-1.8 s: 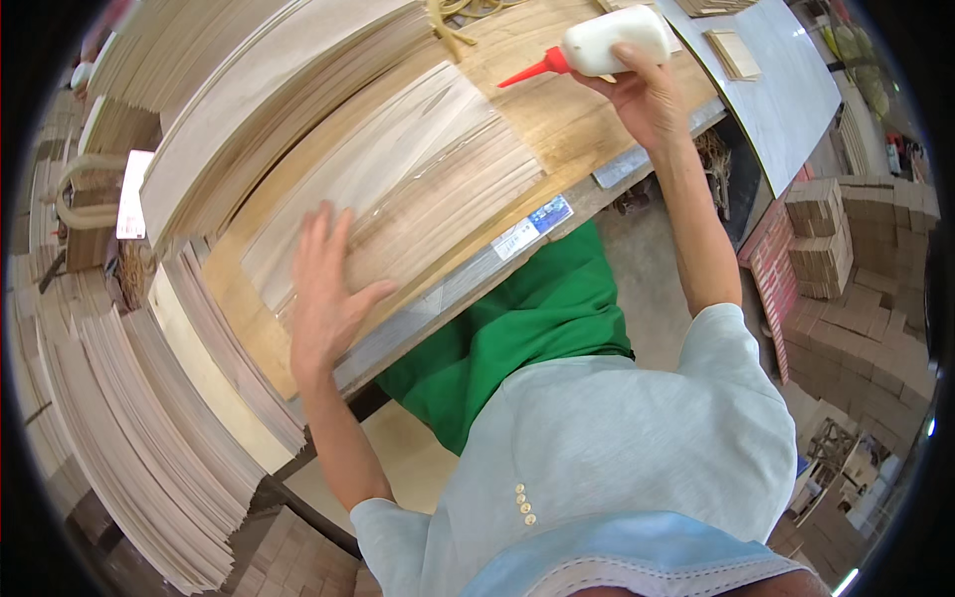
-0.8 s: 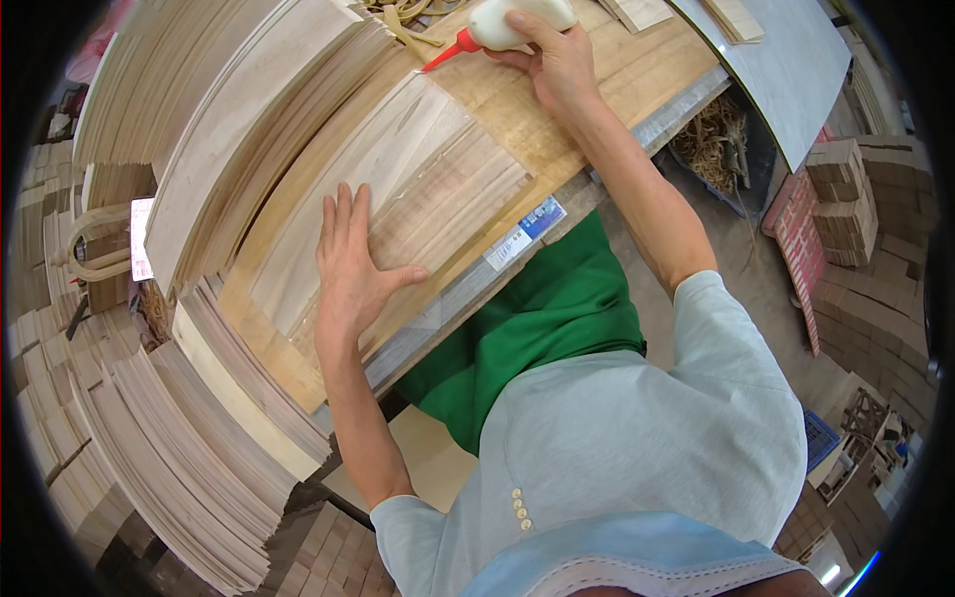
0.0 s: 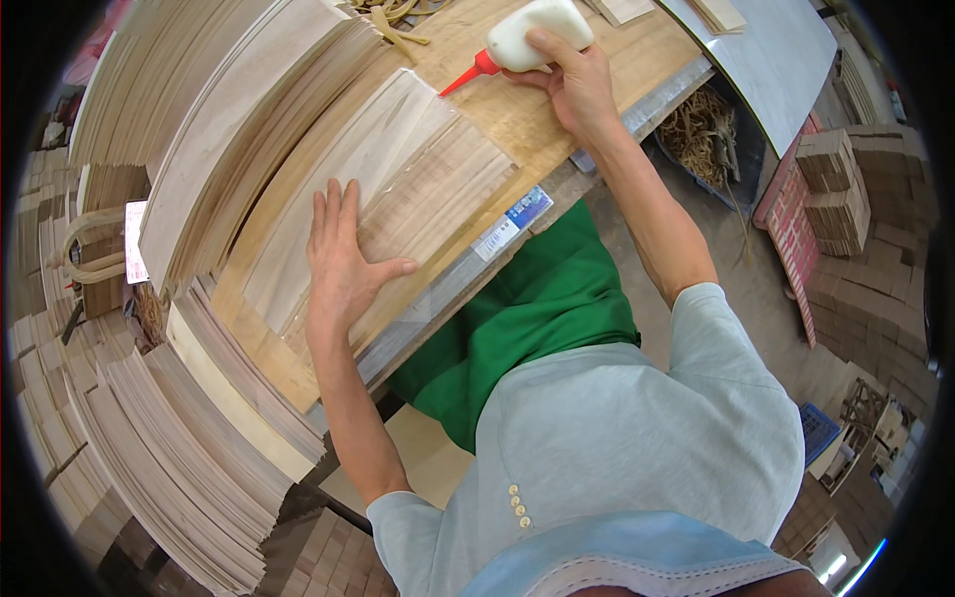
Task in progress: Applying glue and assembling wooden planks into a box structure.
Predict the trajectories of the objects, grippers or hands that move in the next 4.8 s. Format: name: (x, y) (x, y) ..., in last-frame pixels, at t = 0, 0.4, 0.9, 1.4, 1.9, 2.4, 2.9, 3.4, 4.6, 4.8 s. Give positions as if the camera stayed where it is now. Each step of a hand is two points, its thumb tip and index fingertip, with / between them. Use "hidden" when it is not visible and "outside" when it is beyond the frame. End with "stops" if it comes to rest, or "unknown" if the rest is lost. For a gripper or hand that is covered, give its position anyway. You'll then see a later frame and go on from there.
white glue bottle with red nozzle: (533, 34) (552, 47) (589, 76) (626, 101) (355, 122) (252, 332) (242, 319) (226, 293) outside outside
right hand: (534, 34)/(530, 20) (560, 47)/(552, 31) (598, 78)/(587, 61) (637, 106)/(623, 85) (335, 168)/(313, 129) (256, 361)/(231, 332) (242, 348)/(210, 315) (218, 319)/(183, 283) outside (489, 2)/outside

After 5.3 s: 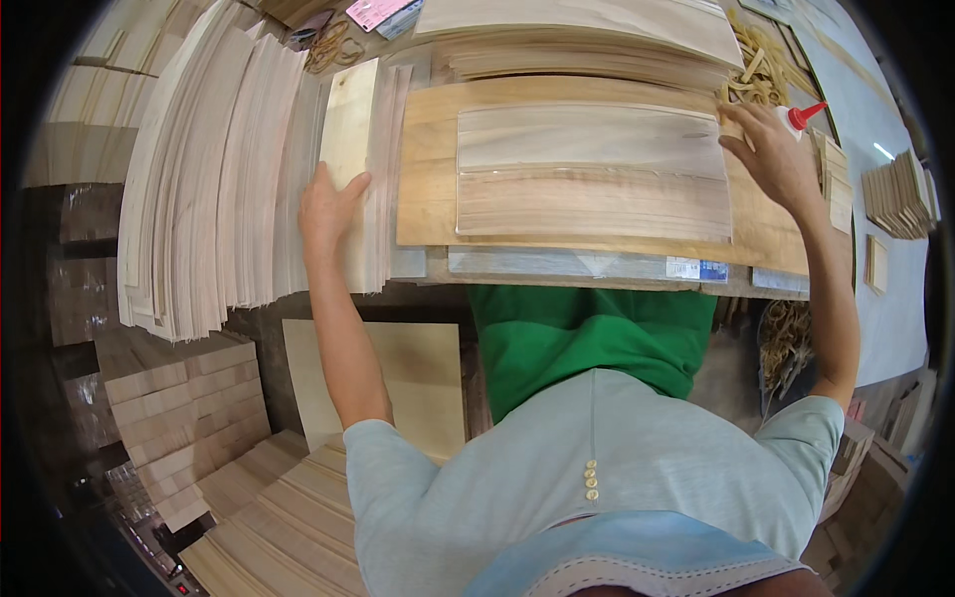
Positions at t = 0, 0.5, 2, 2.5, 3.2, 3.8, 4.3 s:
thin plywood panel: (348, 142) (352, 144) (357, 132) (351, 157) (630, 156) (596, 152) (595, 154)
left hand: (363, 175)/(322, 163) (346, 176)/(300, 155) (363, 144)/(324, 130) (342, 141)/(319, 131) (515, 162)/(522, 137) (451, 154)/(448, 142) (464, 148)/(460, 136)
right hand: (731, 137)/(728, 109) (713, 177)/(710, 149) (715, 242)/(712, 227) (724, 258)/(723, 241) (736, 171)/(732, 155) (726, 166)/(725, 157) (735, 168)/(733, 153)

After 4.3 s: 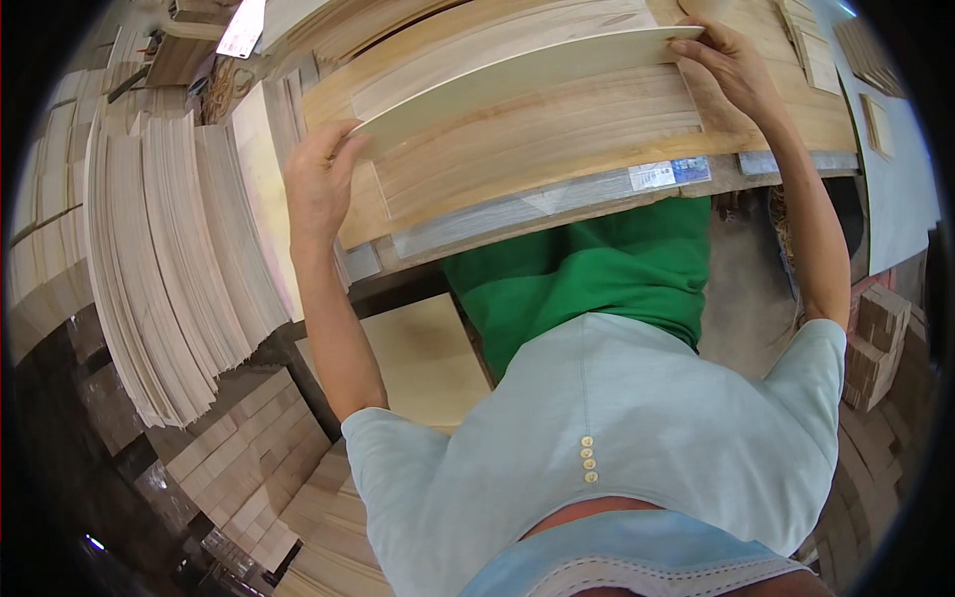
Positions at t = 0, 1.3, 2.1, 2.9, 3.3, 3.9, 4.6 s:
thin plywood panel: (519, 79) (556, 72) (551, 69) (517, 84) stops
small wooden end piece: hidden (813, 75) (713, 89) (700, 83) (700, 83) (700, 83) (711, 88)
small wooden end piece: hidden hidden hidden (802, 28) (795, 32) (644, 137) (344, 204)
left hand: (360, 137)/(354, 127) (447, 102)/(446, 85) (453, 99)/(452, 82) (443, 125)/(420, 68) (435, 160)/(415, 109) (662, 207)/(633, 132) (346, 221)/(336, 209)
right hand: (683, 47)/(676, 31) (827, 100)/(825, 80) (717, 113)/(732, 82) (804, 47)/(829, 40) (785, 57)/(820, 46) (640, 239)/(673, 104) (741, 105)/(742, 65)

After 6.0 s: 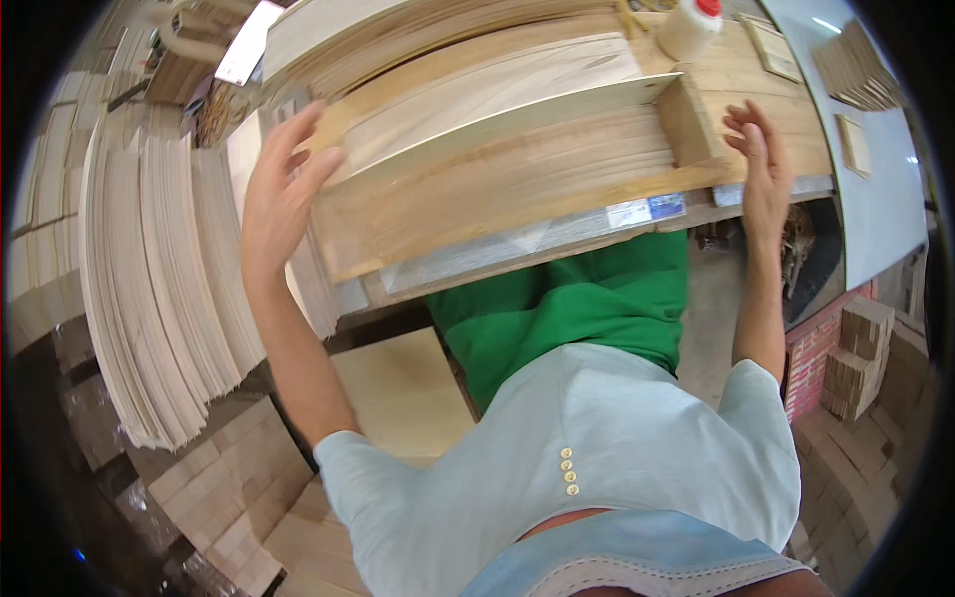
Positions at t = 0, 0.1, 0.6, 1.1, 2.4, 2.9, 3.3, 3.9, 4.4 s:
pale grooved wooden plank: (489, 87) (489, 87) (494, 83) (388, 60) (504, 231) (528, 288) (532, 308) (531, 289) (419, 183)
left hand: (333, 155)/(308, 112) (383, 130)/(366, 88) (418, 123)/(402, 88) (224, 150)/(222, 135) (378, 338)/(377, 213) (424, 386)/(427, 293) (444, 399)/(437, 313) (439, 399)/(424, 307) (404, 361)/(448, 264)
right hand: (746, 125)/(740, 99) (734, 123)/(728, 102) (719, 128)/(715, 112) (774, 159)/(762, 132) (661, 260)/(612, 148) (629, 31)/(613, 29) (626, 42)/(625, 42) (628, 34)/(620, 25) (669, 102)/outside

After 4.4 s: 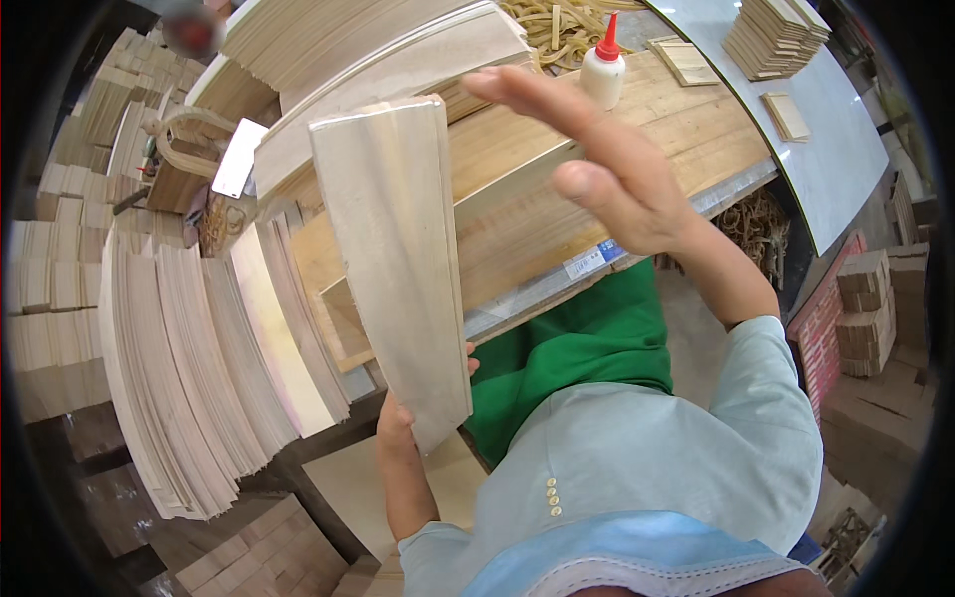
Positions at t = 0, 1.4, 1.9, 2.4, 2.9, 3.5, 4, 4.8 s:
pale grooved wooden plank: (406, 269) (449, 273) (427, 267) (485, 216) (493, 205) (494, 204) (493, 219) (478, 224)
small wooden end piece: (616, 169) (616, 169) (616, 169) (616, 169) hidden hidden (669, 161) (663, 149)
small wooden end piece: (348, 318) (348, 318) (348, 318) hidden hidden hidden hidden (323, 333)
left hand: (410, 415)/(442, 335) (410, 394)/(490, 341) (401, 409)/(463, 341) (425, 387)/(362, 296) (428, 314)/(408, 225) (427, 308)/(412, 222) (440, 313)/(413, 222) (362, 364)/(322, 273)
right hand: (551, 168)/(505, 68) (621, 85)/(529, 65) (600, 100)/(570, 65) (660, 97)/(648, 75) (640, 202)/(589, 107) (642, 199)/(582, 122) (656, 209)/(597, 119) (651, 211)/(591, 115)

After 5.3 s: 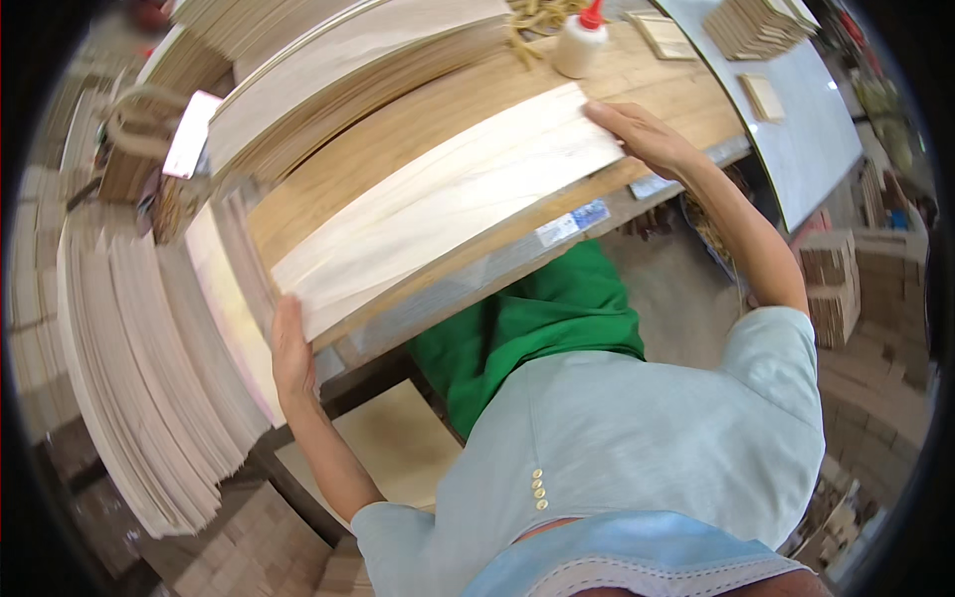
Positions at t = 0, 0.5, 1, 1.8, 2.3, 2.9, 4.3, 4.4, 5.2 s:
white glue bottle with red nozzle: (579, 45) (579, 45) (579, 45) (638, 41) stops
pale grooved wooden plank: (440, 199) (458, 218) (410, 144) (427, 146) (418, 140) stops
small wooden end piece: (619, 117) (603, 113) (585, 110) (594, 115) (596, 104) stops
small wooden end piece: (291, 302) (292, 291) (294, 279) (290, 292) (295, 279) stops
tan rubber band: hidden hidden hidden hidden (528, 2) outside (438, 180) (430, 180) (415, 135)
left hand: (286, 298)/(300, 286) (288, 323)/(299, 301) (339, 314)/(266, 253) (322, 338)/(251, 290) (311, 350)/(232, 322) (312, 308)/(277, 263) (292, 298)/(268, 265) (292, 289)/(270, 257) (256, 252)/(264, 248)
right hand: (588, 109)/(582, 125) (609, 128)/(580, 125) (607, 162)/(567, 73) (626, 54)/(646, 26) (526, 4)/(545, 7) outside (613, 87)/(601, 58) (607, 84)/(595, 57) (564, 58)/(554, 71)

